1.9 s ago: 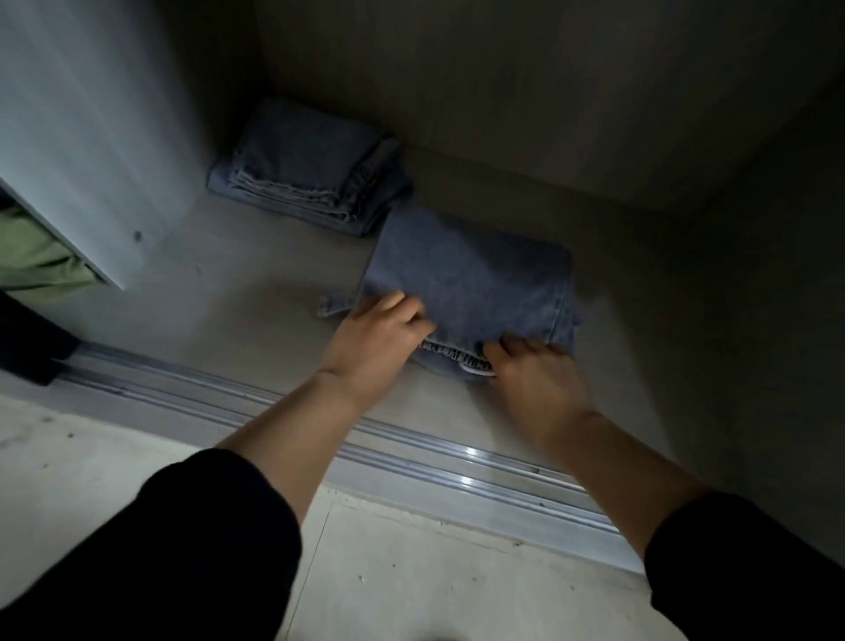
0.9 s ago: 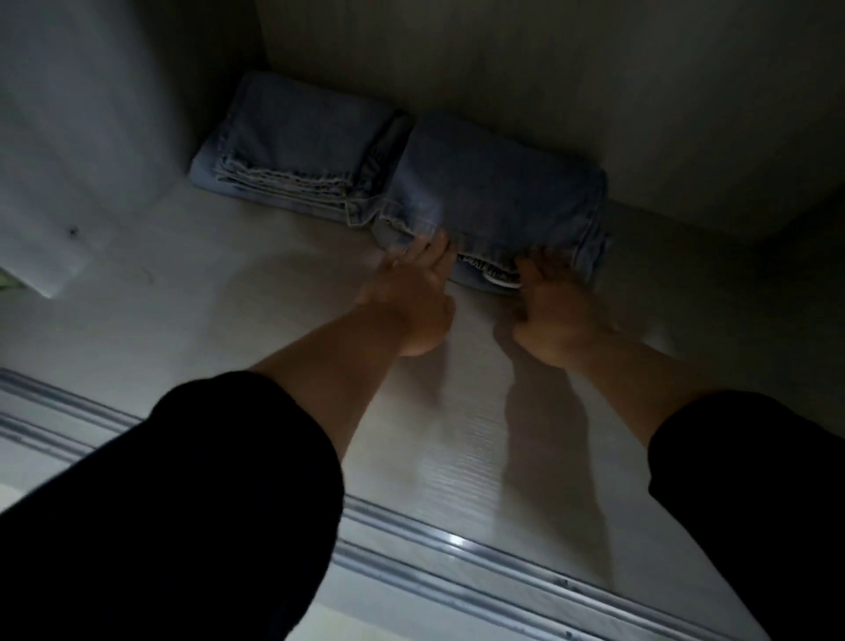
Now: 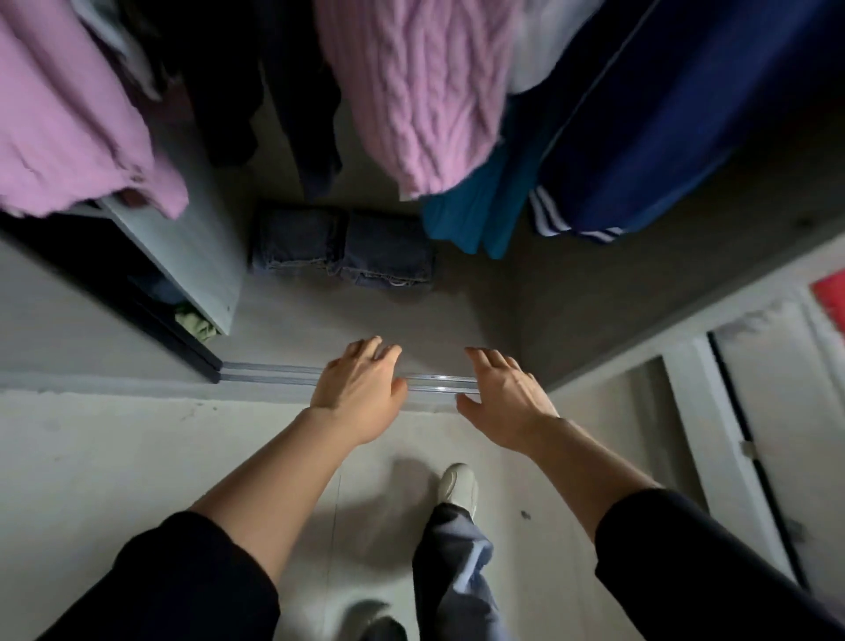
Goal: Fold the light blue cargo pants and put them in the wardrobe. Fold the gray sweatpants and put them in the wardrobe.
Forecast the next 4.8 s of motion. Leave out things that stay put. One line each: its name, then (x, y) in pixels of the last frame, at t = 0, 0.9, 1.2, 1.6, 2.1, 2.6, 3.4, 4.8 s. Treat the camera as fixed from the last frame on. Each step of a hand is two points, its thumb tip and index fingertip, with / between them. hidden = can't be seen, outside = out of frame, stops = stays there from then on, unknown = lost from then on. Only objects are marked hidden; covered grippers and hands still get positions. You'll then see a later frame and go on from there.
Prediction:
left hand: (400, 367)/(398, 339) outside outside outside outside outside unknown
right hand: (455, 390)/(464, 343) outside outside outside outside outside unknown

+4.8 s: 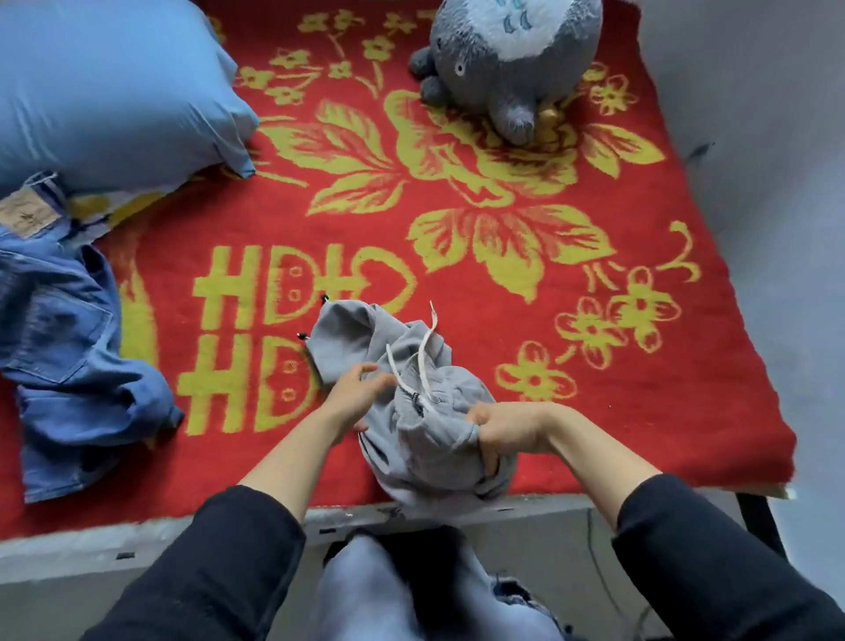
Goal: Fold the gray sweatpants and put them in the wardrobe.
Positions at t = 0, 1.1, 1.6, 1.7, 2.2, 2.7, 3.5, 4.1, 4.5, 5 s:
gray sweatpants: (420, 412) (521, 326) (493, 5) outside (389, 139) outside (370, 248) (380, 341) (383, 344) (377, 356)
left hand: (393, 379)/(384, 372) (371, 165)/(389, 160) unknown
right hand: (494, 469)/(482, 461) (762, 359)/(716, 324) outside unknown

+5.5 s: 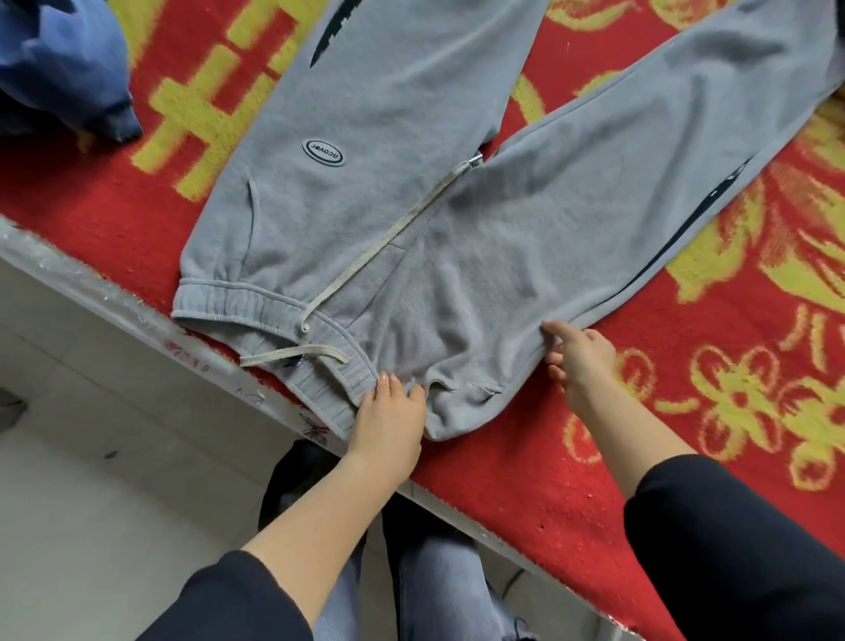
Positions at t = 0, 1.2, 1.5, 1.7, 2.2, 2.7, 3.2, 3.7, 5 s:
gray sweatpants: (422, 231) (369, 125) (383, 135) (385, 143) (402, 262) (415, 229) (437, 206) (454, 160) (401, 211)
left hand: (401, 414)/(411, 383) (211, 220)/(199, 203) (213, 214)/(209, 168) (211, 241)/(213, 176) (243, 413)/(238, 373) (378, 193)/(378, 161) (416, 209)/(435, 157) (400, 138)/(394, 127) (301, 267)/(271, 226)
right hand: (541, 324)/(561, 330) (378, 191)/(420, 194) (350, 231)/(377, 236) (364, 252)/(380, 252) (387, 409)/(403, 408) (515, 165)/(513, 167) (583, 88)/(608, 114) outside (408, 291)/(456, 243)

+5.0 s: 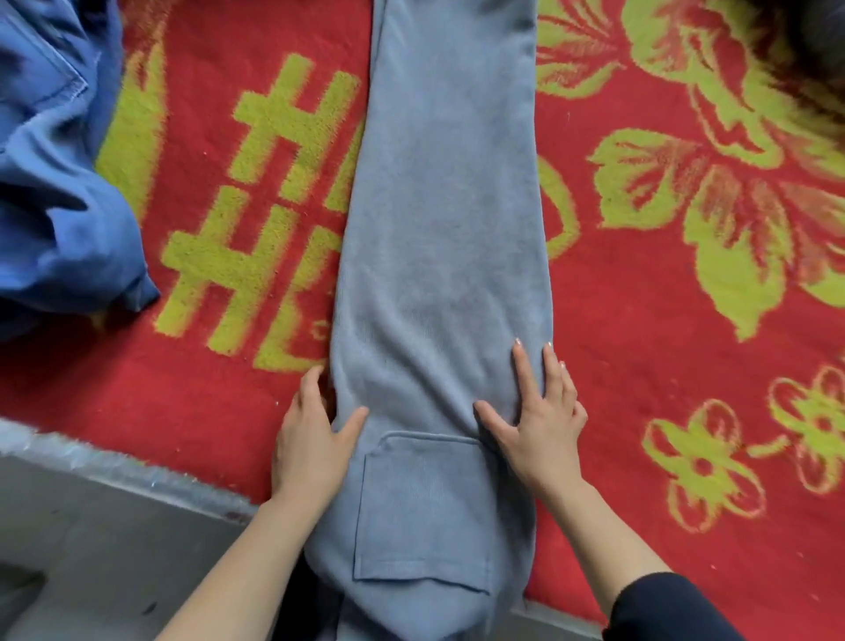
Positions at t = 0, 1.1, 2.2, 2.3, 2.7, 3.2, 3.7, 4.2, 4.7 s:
gray sweatpants: (442, 311) (464, 481) (460, 291) (462, 269) (460, 256) (452, 233) (452, 233) (464, 281) (478, 387)
left hand: (364, 404)/(320, 365) outside (381, 135)/(389, 138) (388, 103)/(395, 109) (390, 56)/(389, 65) (433, 358)/(439, 316) (386, 374)/(407, 338) (396, 407)/(405, 415) (375, 444)/(397, 435)
right hand: (480, 402)/(518, 342) outside (524, 170)/(522, 179) (524, 138)/(526, 153) (500, 117)/(530, 87) (514, 369)/(504, 315) (546, 384)/(515, 333) (572, 400)/(570, 397) (591, 406)/(592, 400)

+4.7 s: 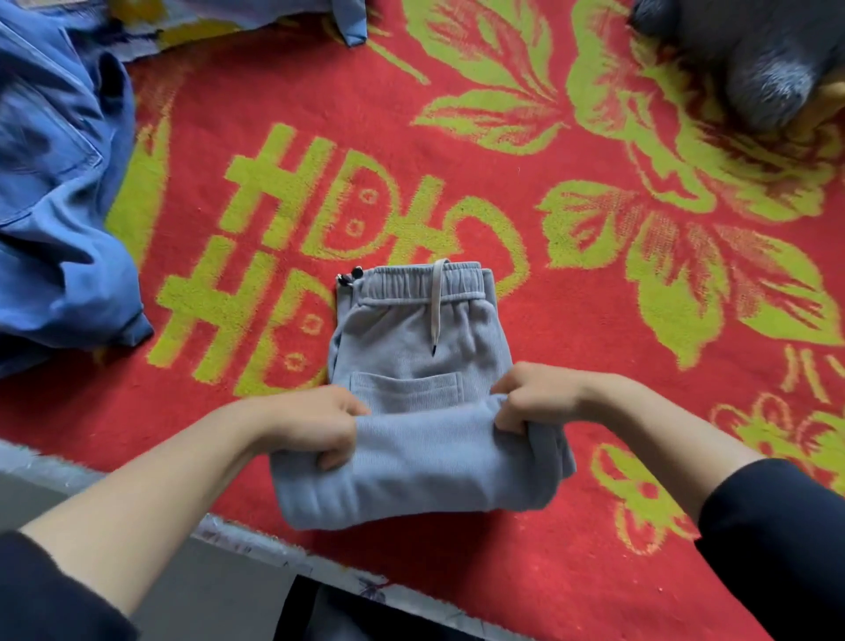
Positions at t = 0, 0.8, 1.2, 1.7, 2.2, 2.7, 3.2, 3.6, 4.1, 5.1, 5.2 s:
gray sweatpants: (422, 410) (418, 355) (420, 364) (414, 461) outside hidden hidden hidden hidden outside outside
left hand: (319, 458)/(343, 451) (391, 274)/(384, 232) (395, 305)/(391, 253) (375, 429)/(362, 397) outside unknown
right hand: (512, 426)/(517, 420) (457, 301)/(460, 246) (452, 296)/(440, 244) (452, 395)/(439, 375) outside unknown

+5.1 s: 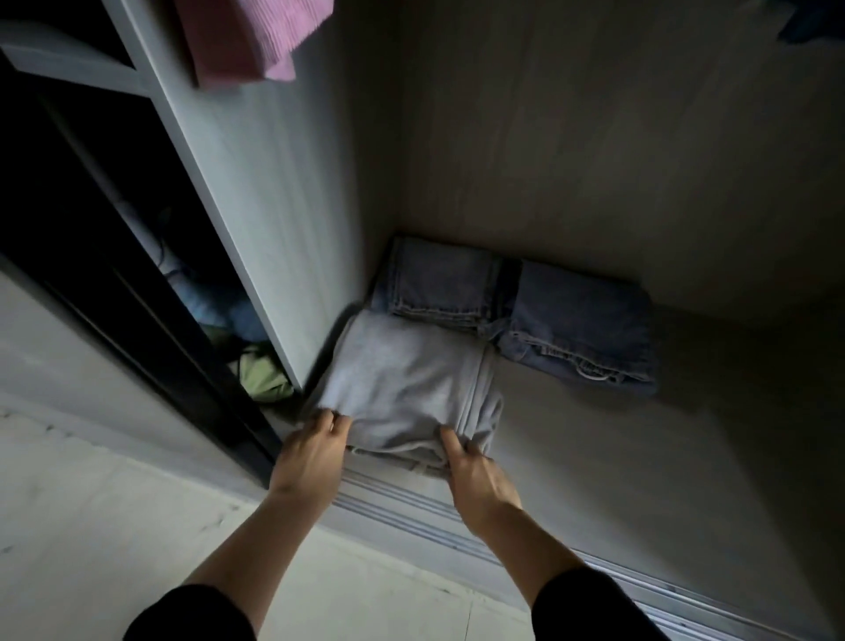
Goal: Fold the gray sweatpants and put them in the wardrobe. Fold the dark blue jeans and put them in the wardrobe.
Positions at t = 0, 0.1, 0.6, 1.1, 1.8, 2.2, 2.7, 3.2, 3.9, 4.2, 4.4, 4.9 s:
gray sweatpants: (409, 386) (405, 375) (403, 301) (403, 301) hidden hidden hidden hidden hidden hidden hidden hidden
left hand: (326, 475)/(337, 449) (335, 446)/(342, 410) (371, 469)/(381, 412) unknown
right hand: (458, 468)/(438, 420) (447, 463)/(437, 411) (474, 492)/(491, 403) unknown

